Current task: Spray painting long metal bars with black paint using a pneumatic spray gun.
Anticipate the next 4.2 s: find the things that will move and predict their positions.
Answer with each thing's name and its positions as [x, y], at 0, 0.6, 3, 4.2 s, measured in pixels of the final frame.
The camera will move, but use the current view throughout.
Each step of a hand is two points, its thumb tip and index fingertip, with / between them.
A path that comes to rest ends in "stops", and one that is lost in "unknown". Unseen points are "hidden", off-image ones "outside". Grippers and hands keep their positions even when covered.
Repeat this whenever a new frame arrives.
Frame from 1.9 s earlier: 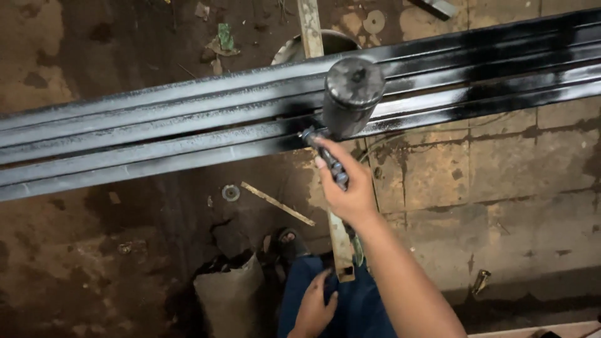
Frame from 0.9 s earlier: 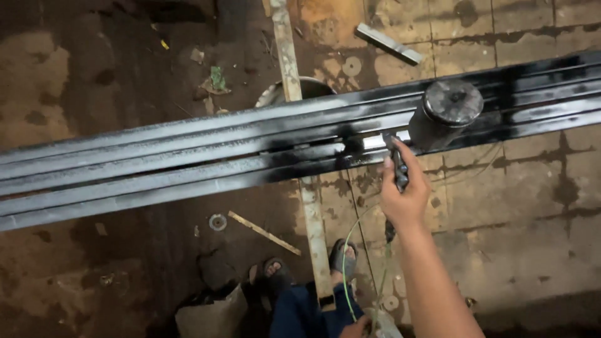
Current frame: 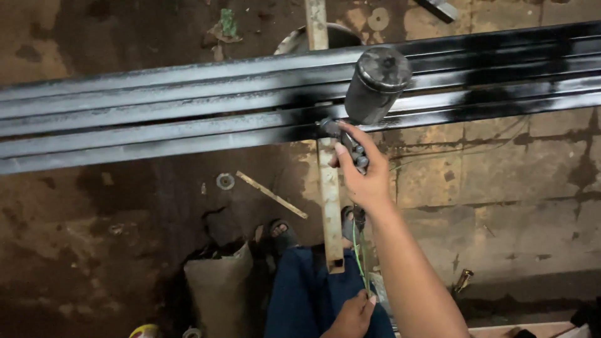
pneumatic spray gun with black paint cup: [364, 111] [404, 103] [503, 196] [388, 168]
thin green air hose: [359, 258] [380, 270] [397, 283] [281, 227]
left hand: [376, 297]/[372, 304] [376, 297]/[372, 283] outside [159, 229]/[172, 206]
right hand: [340, 146]/[341, 125] [383, 126]/[392, 109] [447, 238]/[457, 214] [346, 179]/[344, 185]

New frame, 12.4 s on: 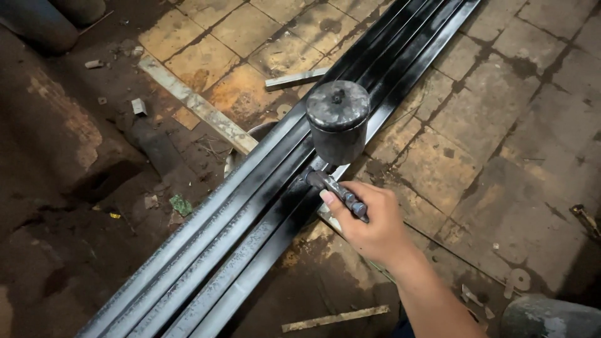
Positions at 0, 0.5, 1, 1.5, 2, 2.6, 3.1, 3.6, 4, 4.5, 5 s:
pneumatic spray gun with black paint cup: [336, 150] [367, 129] [365, 137] [315, 166] [336, 154] [381, 118] [390, 114] [355, 129] [313, 151] [311, 156] [362, 128]
thin green air hose: [377, 268] [374, 274] [378, 279] [376, 282] [371, 284] [379, 284] [382, 290] [373, 287] [360, 284] [360, 282] [378, 291]
right hand: [323, 198]/[329, 201] [344, 175]/[354, 189] [353, 181]/[363, 204] [311, 216]/[327, 234] [323, 198]/[331, 214] [359, 155]/[364, 175] [370, 143]/[374, 174] [341, 163]/[348, 187] [309, 191]/[326, 215] [307, 195]/[321, 215] [343, 158]/[350, 178]

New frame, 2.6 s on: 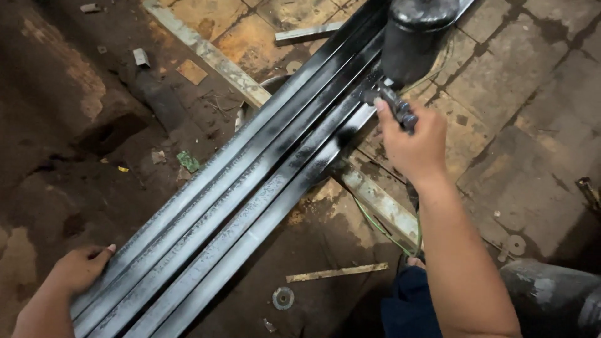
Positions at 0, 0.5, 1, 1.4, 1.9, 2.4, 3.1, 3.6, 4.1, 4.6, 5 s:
pneumatic spray gun with black paint cup: [406, 64] [416, 61] [377, 76] [331, 98] [328, 104] [384, 76] [410, 96] [386, 158] [420, 131] [489, 46] outside
thin green air hose: [389, 235] [390, 240] [383, 237] [371, 232] [371, 231] [386, 241] [391, 239] [426, 251] [473, 267] [456, 251] [430, 219]
left hand: [114, 245]/[108, 255] [122, 239]/[116, 247] [121, 239]/[114, 249] [123, 239]/[115, 244] [123, 239]/[113, 242] [120, 239]/[103, 238] [111, 235]/[98, 241] [212, 298]/[197, 264] outside outside outside
right hand: [378, 105]/[381, 128] [391, 93]/[392, 126] [359, 113]/[364, 139] [325, 141]/[341, 166] [322, 145]/[335, 166] [360, 109]/[366, 131] [386, 139]/[387, 158] [377, 209]/[380, 225] [410, 175]/[419, 195] [462, 85]/[466, 111] [449, 20]/[442, 49]

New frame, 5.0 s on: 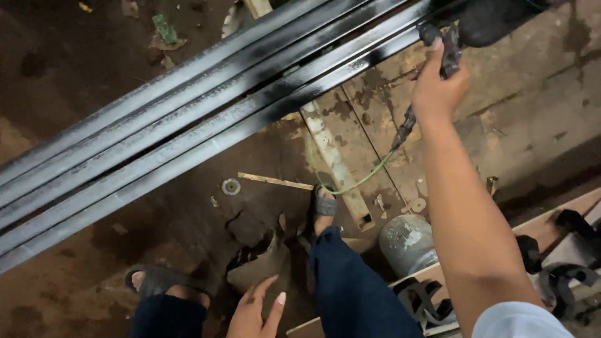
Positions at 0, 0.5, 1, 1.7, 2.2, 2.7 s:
pneumatic spray gun with black paint cup: [471, 28] [411, 51] [350, 68] [327, 70] [375, 54] [386, 46]
thin green air hose: [347, 189] [348, 209] [342, 218] [334, 212] [338, 207] [335, 202]
left hand: [286, 289]/[278, 277] [276, 290]/[269, 284] [279, 293]/[272, 287] [280, 296]/[275, 290] stops
right hand: [442, 42]/[427, 60] [382, 79]/[379, 100] [328, 105]/[333, 125] [308, 104]/[312, 121] [349, 75]/[351, 92] [363, 61]/[362, 81]

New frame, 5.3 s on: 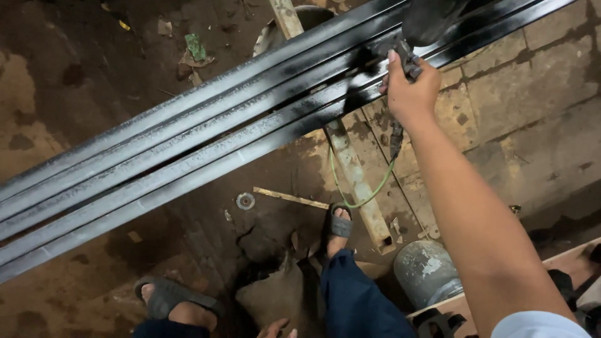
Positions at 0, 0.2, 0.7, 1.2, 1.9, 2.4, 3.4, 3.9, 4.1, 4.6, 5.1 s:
pneumatic spray gun with black paint cup: [417, 34] [403, 40] [361, 52] [348, 53] [398, 44] [426, 40] [387, 48] [355, 59] [339, 62] [340, 60] [414, 47]
thin green air hose: [355, 207] [354, 209] [356, 210] [355, 208] [355, 203] [347, 197] [348, 200] [350, 204] [350, 203] [347, 200] [345, 197]
right hand: [392, 51]/[390, 74] [381, 61]/[380, 84] [342, 82]/[348, 103] [330, 84]/[336, 103] [377, 57]/[376, 75] [419, 35]/[416, 54] [380, 51]/[402, 58] [341, 67]/[345, 87] [327, 75]/[329, 89] [331, 66]/[334, 80] [401, 36]/[405, 49]

